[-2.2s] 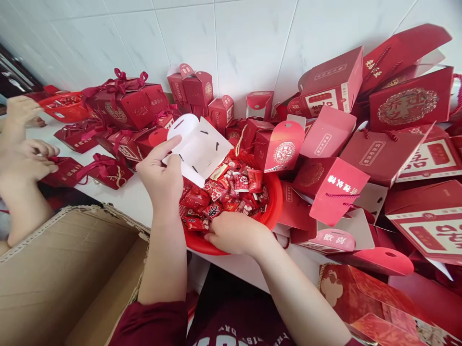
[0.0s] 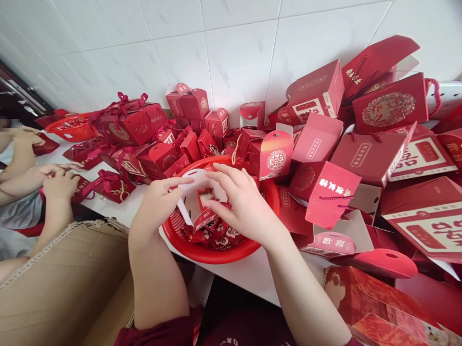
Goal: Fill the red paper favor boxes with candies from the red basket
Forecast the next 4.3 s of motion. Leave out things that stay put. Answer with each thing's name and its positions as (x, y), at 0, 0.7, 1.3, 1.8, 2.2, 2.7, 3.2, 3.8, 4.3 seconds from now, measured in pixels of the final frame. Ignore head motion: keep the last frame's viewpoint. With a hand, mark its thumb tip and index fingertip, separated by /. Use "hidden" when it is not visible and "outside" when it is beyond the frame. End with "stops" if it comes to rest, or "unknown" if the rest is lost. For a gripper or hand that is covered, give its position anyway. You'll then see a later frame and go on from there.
red favor box with white interior and double-happiness label: (198, 195) (209, 190) (206, 185) (218, 196) (222, 203) (224, 192) (203, 179) (210, 184) (210, 185)
red and white wrapped candy: hidden hidden (248, 192) (258, 185) (237, 182) hidden hidden hidden hidden
left hand: (182, 193)/(193, 184) (188, 188)/(197, 174) (183, 186)/(190, 171) (194, 193)/(209, 179) (203, 196)/(222, 187) (200, 193)/(212, 181) (180, 184)/(187, 170) (185, 187)/(195, 175) (187, 187)/(198, 178)
right hand: (211, 198)/(206, 175) (236, 229)/(231, 213) (241, 194)/(239, 180) (247, 194)/(253, 182) (244, 186)/(247, 174) (261, 177)/(261, 173) (230, 211)/(221, 215) (243, 224)/(233, 227) (200, 236)/(192, 233)

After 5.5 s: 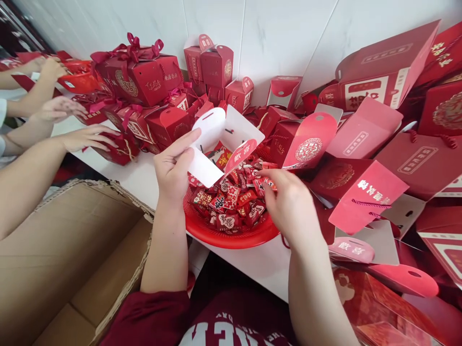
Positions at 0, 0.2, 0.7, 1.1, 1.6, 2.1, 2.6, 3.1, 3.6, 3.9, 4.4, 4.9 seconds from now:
red favor box with white interior and double-happiness label: (224, 147) (225, 157) (225, 159) (228, 167) (226, 190) (235, 187) (237, 179) (244, 178) (236, 181) (235, 180) (241, 186) (241, 187)
left hand: (192, 150)/(196, 132) (199, 153)/(205, 138) (200, 156)/(207, 140) (204, 161)/(211, 145) (212, 174)/(223, 162) (212, 175)/(226, 160) (222, 169)/(233, 166) (222, 169)/(221, 144) (238, 177)/(238, 142) (236, 180)/(224, 131) (227, 180)/(245, 156) (237, 179)/(247, 164)
right hand: (272, 186)/(262, 175) (227, 208)/(217, 213) (211, 219)/(204, 215) (214, 218)/(209, 219) (254, 165)/(247, 151) (276, 185)/(270, 175) (250, 182)/(249, 176) (270, 186)/(266, 168) (257, 188)/(251, 178) (254, 189)/(247, 173) (248, 188)/(254, 164) (248, 185)/(250, 169)

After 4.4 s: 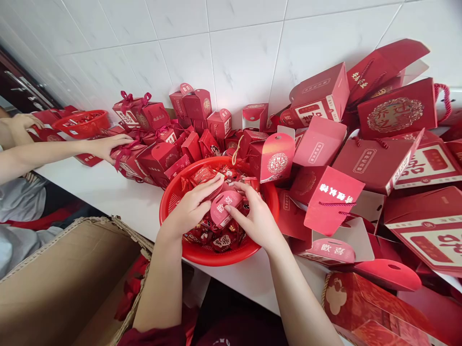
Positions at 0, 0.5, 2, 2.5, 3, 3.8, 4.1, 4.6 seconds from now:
red favor box with white interior and double-happiness label: (224, 206) (225, 206) (217, 183) (216, 167) (203, 127) (222, 101) (226, 103) (232, 92)
left hand: (212, 201)/(224, 179) (220, 200)/(229, 185) (213, 178)/(204, 143) (220, 173)/(219, 144) (202, 138)/(198, 103) (215, 101)/(223, 80) (226, 103)/(218, 89) (248, 100)/(247, 85)
right hand: (230, 207)/(233, 184) (231, 203)/(232, 189) (243, 196)/(241, 192) (238, 198)/(234, 195) (242, 202)/(235, 201) (243, 216)/(236, 215) stops

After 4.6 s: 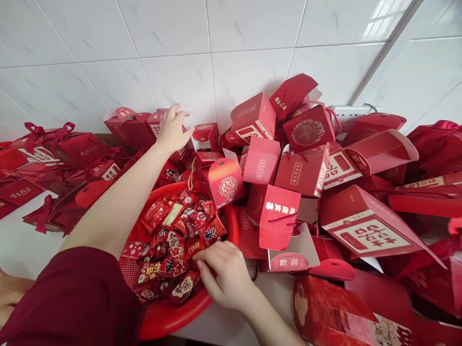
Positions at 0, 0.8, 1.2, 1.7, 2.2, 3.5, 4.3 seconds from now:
red favor box with gold emblem on rounded flap: (222, 182) (218, 176) (217, 195) (168, 106) (211, 132) (207, 131) (207, 131)
orange-red patterned box with cream cloud motif: (328, 310) (328, 310) (328, 310) (328, 310) (328, 310) (301, 18) (253, 87)
left hand: (193, 130)/(190, 116) (221, 174)/(222, 166) (204, 261)/(237, 254) (141, 99)/(148, 93) (224, 136)/(214, 113) (249, 164)/(250, 161) (282, 229)/(268, 183)
right hand: (200, 265)/(195, 265) (235, 293)/(224, 291) (258, 279)/(246, 274) (266, 295)/(254, 293) outside outside outside/(449, 220)

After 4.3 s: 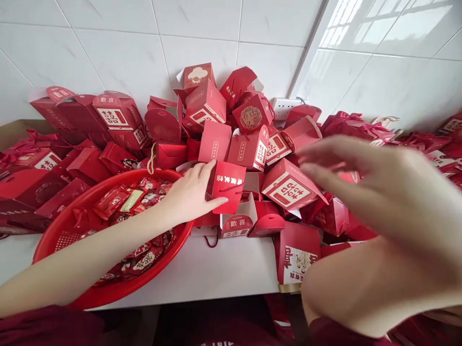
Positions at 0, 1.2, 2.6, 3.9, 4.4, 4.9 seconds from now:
red and white cartoon box with gold handle: (299, 258) (300, 255) (311, 241) (314, 236) stops
left hand: (225, 198)/(215, 162) (227, 227)/(248, 223) (221, 223)/(246, 224) unknown
right hand: (300, 169)/(295, 164) (297, 293)/(288, 256) (320, 240)/(326, 232) (343, 242)/(356, 239) (302, 228)/(301, 223) (312, 199)/(326, 196)

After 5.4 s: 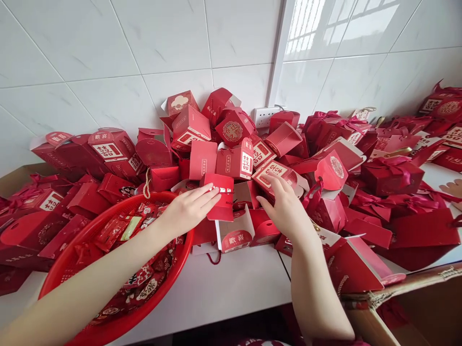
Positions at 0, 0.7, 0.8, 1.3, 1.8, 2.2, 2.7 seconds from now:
red favor box with gold lettering and cord handle: (219, 196) (216, 206) (216, 203) (167, 122) (156, 118) (156, 124) (157, 130)
left hand: (200, 204)/(222, 199) (204, 180)/(213, 177) (201, 179)/(215, 172) (165, 133)/(128, 90) (159, 97)/(149, 113) (192, 126)/(188, 119) (238, 267)/(239, 219)
right hand: (263, 195)/(261, 175) (226, 229)/(244, 172) (227, 224)/(246, 169) (243, 194)/(261, 162) (277, 204)/(292, 180) (332, 208)/(333, 199) (304, 227)/(302, 226)

